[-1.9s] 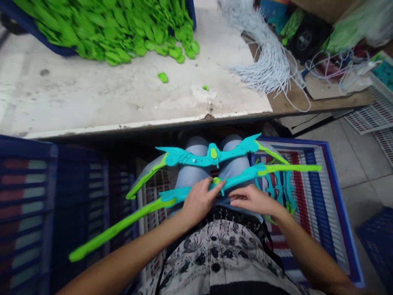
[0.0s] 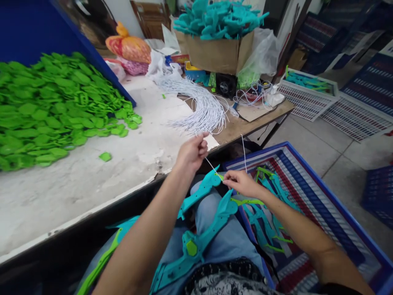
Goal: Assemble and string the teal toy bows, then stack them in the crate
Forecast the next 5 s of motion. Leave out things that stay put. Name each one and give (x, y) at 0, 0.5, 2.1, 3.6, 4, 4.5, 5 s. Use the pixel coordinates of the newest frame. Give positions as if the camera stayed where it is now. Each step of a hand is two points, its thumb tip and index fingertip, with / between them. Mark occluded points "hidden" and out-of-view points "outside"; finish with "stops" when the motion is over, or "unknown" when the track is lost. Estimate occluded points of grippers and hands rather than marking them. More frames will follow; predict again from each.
white bowstring: (215, 170) (227, 153) (268, 204) (220, 244) stops
white bowstring: hidden hidden hidden (220, 138) (235, 149) (235, 149) (243, 143)
left hand: (206, 137)/(210, 137) (229, 138)/(238, 150) (268, 209)/(271, 211) (158, 255)/(165, 248) (226, 164)/(226, 161) (230, 160)/(234, 162) (243, 160)/(244, 163)
right hand: (224, 180)/(225, 183) (234, 160)/(229, 159) (272, 208)/(269, 205) (224, 144)/(225, 145) (243, 154)/(239, 155) (241, 153)/(238, 154) (242, 160)/(241, 160)

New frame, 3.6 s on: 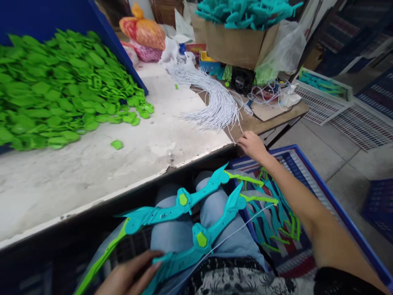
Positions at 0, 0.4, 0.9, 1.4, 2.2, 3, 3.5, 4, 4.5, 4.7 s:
teal toy bow with green tips: (183, 202) (183, 202) (183, 202) (183, 202) (183, 202) (184, 199) (186, 197) (185, 197) (193, 196) (194, 197)
white bowstring: (233, 136) (248, 148) (247, 149) (255, 142) (267, 131) (253, 148) (253, 146) (251, 146) (189, 202) (201, 215)
left hand: (170, 249)/(175, 242) (239, 163)/(237, 160) (242, 159)/(245, 161) (253, 161)/(254, 163) (253, 143)/(257, 145) (258, 190)/(261, 188) (263, 188)/(264, 184) (262, 188)/(264, 189) (109, 220)/(103, 228) (120, 242)/(122, 243)
right hand: (237, 142)/(237, 143) (256, 154)/(251, 154) (252, 152)/(249, 153) (253, 160)/(251, 160) (269, 153)/(268, 153) (268, 186)/(265, 187) (265, 183)/(263, 184) (262, 184)/(257, 179) (265, 180)/(263, 164) (260, 174)/(257, 164)

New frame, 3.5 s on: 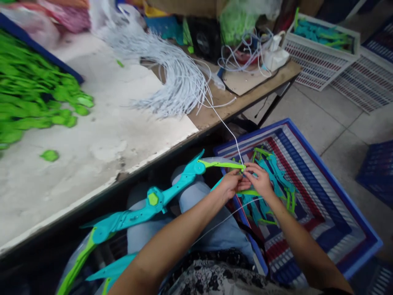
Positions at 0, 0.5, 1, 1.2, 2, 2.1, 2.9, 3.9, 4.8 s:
teal toy bow with green tips: (154, 201) (152, 201) (169, 195) (169, 196) (164, 191) (172, 191) (172, 191) (145, 234) (38, 280)
white bowstring: (228, 129) (230, 129) (159, 204) (180, 211) (184, 210) (180, 213) (171, 202) (143, 254) (119, 242)
left hand: (245, 176)/(246, 171) (242, 178)/(243, 179) outside (28, 292)/(40, 287) outside/(59, 289) outside outside outside outside
right hand: (245, 171)/(244, 172) (243, 172)/(238, 166) (248, 166)/(246, 148) (241, 161)/(237, 150) (156, 208)/(135, 207) (158, 203)/(135, 202) (159, 203)/(145, 199) outside outside

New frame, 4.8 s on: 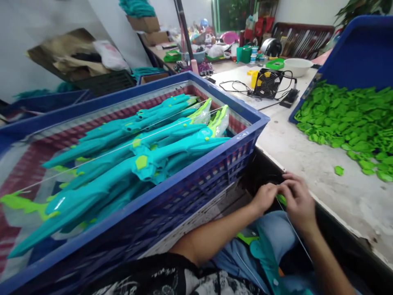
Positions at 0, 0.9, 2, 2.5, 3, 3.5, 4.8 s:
teal toy bow with green tips: (273, 279) (273, 279) (273, 279) (273, 279) (273, 279) outside outside
teal toy bow with green tips: (282, 200) (351, 292) (352, 294) (346, 294) (349, 293) outside outside
white bowstring: (249, 269) (249, 269) (249, 269) (249, 269) (249, 269) hidden outside
white bowstring: (300, 240) outside outside outside outside outside outside
left hand: (280, 191)/(286, 196) (281, 194)/(274, 190) (279, 198)/(273, 196) (272, 203)/(269, 207) (266, 201)/(271, 194) (241, 264)/(240, 263) (248, 267)/(246, 270)
right hand: (291, 182)/(288, 184) (280, 191)/(275, 190) (281, 196)/(276, 198) (274, 203)/(271, 206) (279, 207)/(274, 206) (244, 242)/(249, 222) (254, 238)/(255, 221)

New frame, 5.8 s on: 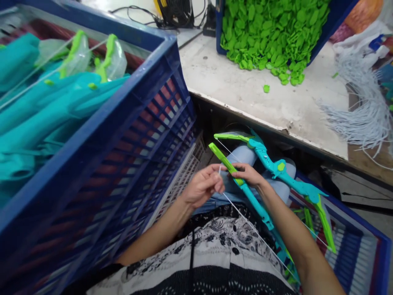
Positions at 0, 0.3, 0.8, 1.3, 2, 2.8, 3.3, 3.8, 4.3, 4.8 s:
teal toy bow with green tips: (265, 218) (263, 216) (264, 217) (257, 219) (218, 160) (214, 135) (223, 139) (263, 203) (260, 210) (259, 209)
white bowstring: (255, 231) (242, 223) (238, 221) (237, 217) (200, 169) (210, 133) (253, 203) (254, 205) (240, 205) (238, 210)
white bowstring: (273, 192) (273, 192) (273, 192) (273, 192) (273, 192) (273, 192) (273, 192) (273, 192) (273, 192) (248, 167)
left hand: (222, 176)/(223, 174) (211, 155)/(209, 157) (210, 150)/(211, 153) (211, 150)/(210, 144) (212, 147)/(210, 145) (214, 124)/(209, 128) (224, 131)/(219, 134) (222, 132)/(222, 134) (217, 143)/(219, 144) (191, 166)/(195, 163)
right hand: (230, 176)/(226, 169) (231, 174)/(226, 167) (230, 173)/(226, 167) (223, 176)/(220, 169) (212, 140)/(207, 146) (216, 139)/(212, 142) (222, 129)/(214, 131) (222, 131)/(218, 134) (223, 140)/(219, 144) (252, 158)/(251, 154)

